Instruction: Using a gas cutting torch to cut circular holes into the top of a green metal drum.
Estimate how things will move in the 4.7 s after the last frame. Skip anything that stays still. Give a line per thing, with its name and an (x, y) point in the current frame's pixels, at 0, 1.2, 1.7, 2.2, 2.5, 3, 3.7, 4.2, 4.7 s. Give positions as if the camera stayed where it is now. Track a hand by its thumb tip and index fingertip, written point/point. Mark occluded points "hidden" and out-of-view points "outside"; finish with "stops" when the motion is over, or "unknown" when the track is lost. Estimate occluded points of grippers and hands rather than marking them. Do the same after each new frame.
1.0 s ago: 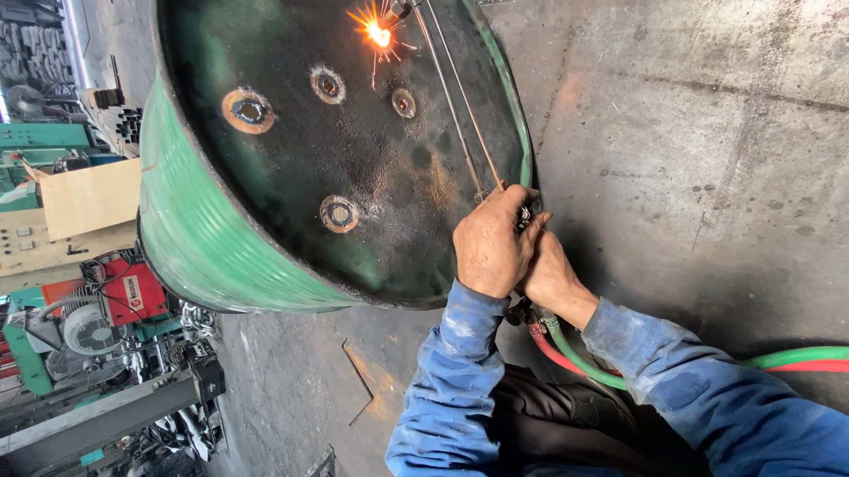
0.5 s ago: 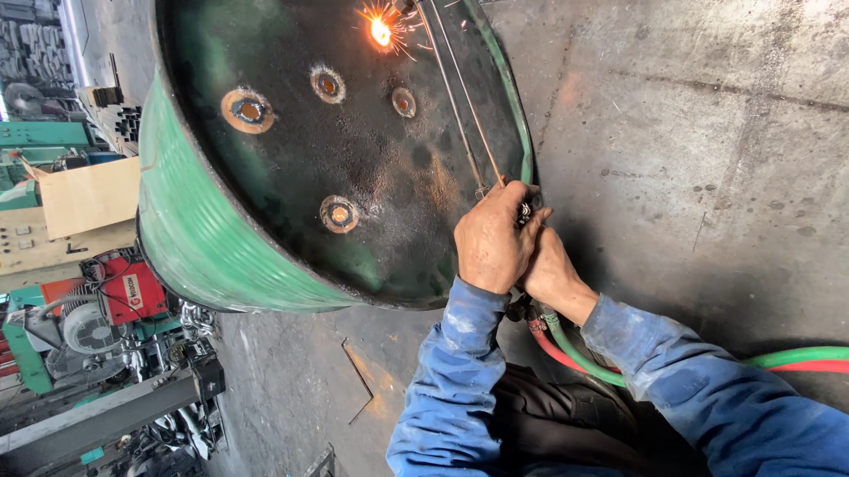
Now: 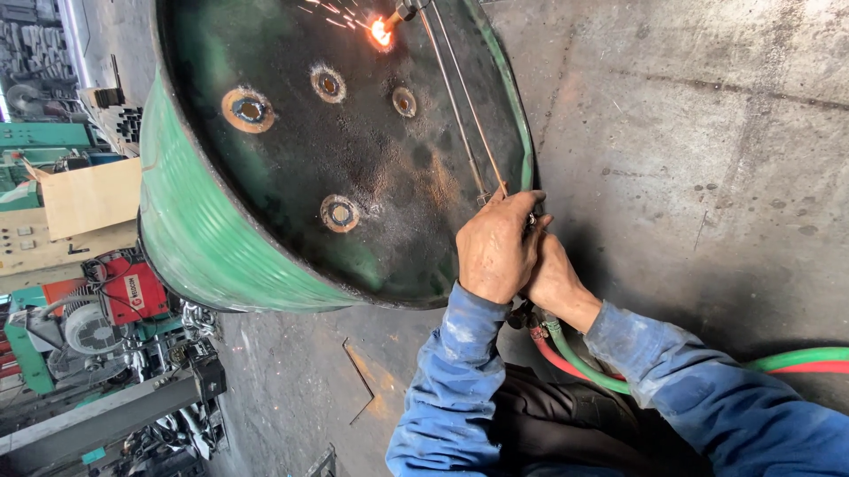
gas cutting torch with red and green hoses: (491, 164) (532, 128) (523, 130) stops
left hand: (547, 219)/(539, 195) (578, 170)/(572, 145) (570, 168)/(561, 144) (567, 169)/(556, 148) stops
right hand: (503, 253)/(509, 250) (532, 191)/(529, 199) (523, 198)/(524, 205) (522, 200)/(524, 209) (520, 202)/(523, 209) (521, 200)/(522, 208) (520, 205)/(522, 208) (521, 201)/(522, 208) (524, 197)/(523, 204)

